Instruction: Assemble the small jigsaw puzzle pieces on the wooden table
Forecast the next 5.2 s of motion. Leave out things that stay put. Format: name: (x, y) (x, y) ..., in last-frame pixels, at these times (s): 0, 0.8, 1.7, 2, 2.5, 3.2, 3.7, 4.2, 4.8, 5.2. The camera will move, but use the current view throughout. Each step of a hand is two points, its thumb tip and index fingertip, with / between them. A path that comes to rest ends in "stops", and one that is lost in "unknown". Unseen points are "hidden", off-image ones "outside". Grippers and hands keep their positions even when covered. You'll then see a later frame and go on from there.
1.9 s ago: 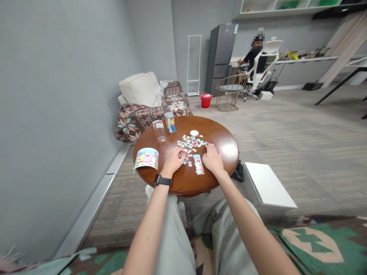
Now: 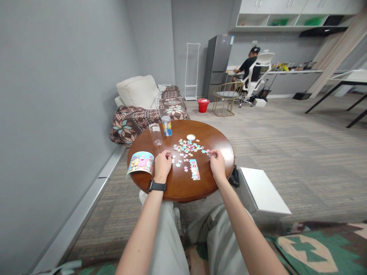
pink jigsaw piece: hidden hidden hidden hidden hidden hidden hidden hidden (204, 156) (189, 162)
left hand: (170, 156)/(172, 154) (166, 157)/(169, 154) (170, 156)/(171, 152) (171, 143)/(173, 144) (175, 146)/(177, 145) (175, 145)/(177, 146) (175, 146)/(177, 146) (176, 146)/(177, 146) (176, 146)/(178, 145) (183, 148)/(183, 150)
right hand: (212, 158)/(210, 153) (208, 159)/(206, 153) (200, 157)/(196, 156) (199, 156)/(196, 156) (202, 159)/(197, 156) (205, 157)/(203, 150) (204, 159)/(201, 150) (203, 156)/(198, 154) (203, 154)/(203, 156) (189, 161)/(188, 162)

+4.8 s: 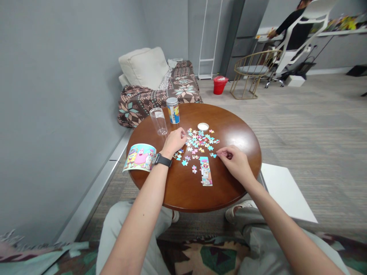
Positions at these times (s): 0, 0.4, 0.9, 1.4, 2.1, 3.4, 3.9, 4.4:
pink jigsaw piece: (218, 154) (199, 162) (198, 168) stops
left hand: (183, 137)/(186, 137) (192, 141)/(192, 143) stops
right hand: (218, 152)/(217, 154) (199, 161)/(198, 161) (196, 164)/(196, 163) (198, 165)/(196, 166) (200, 169)/(196, 169) (201, 168)/(195, 171) stops

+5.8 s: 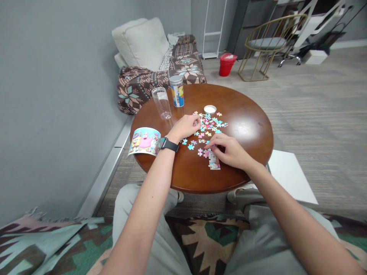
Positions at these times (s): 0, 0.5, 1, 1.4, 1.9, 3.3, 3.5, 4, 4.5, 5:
left hand: (198, 125)/(199, 127) (208, 146)/(205, 143) (208, 152)/(206, 150) (207, 145)/(203, 147) (203, 130)/(197, 140) (200, 157)/(201, 150) (199, 157)/(200, 153) (199, 158)/(196, 156) stops
right hand: (213, 148)/(205, 152) (221, 145)/(214, 153) (219, 148)/(214, 155) (219, 148)/(215, 155) (220, 143)/(214, 151) stops

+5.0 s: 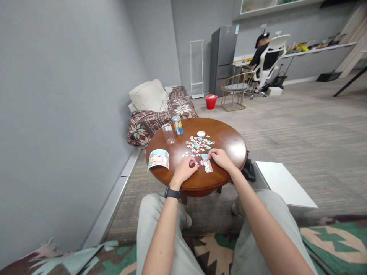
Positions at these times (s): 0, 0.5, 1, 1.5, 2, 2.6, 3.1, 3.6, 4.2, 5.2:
left hand: (197, 166)/(195, 165) (196, 165)/(194, 165) (202, 165)/(201, 161) (202, 164)/(202, 162) (203, 164)/(203, 163) (202, 164)/(202, 163) (202, 165)/(201, 163) (201, 166)/(200, 164) stops

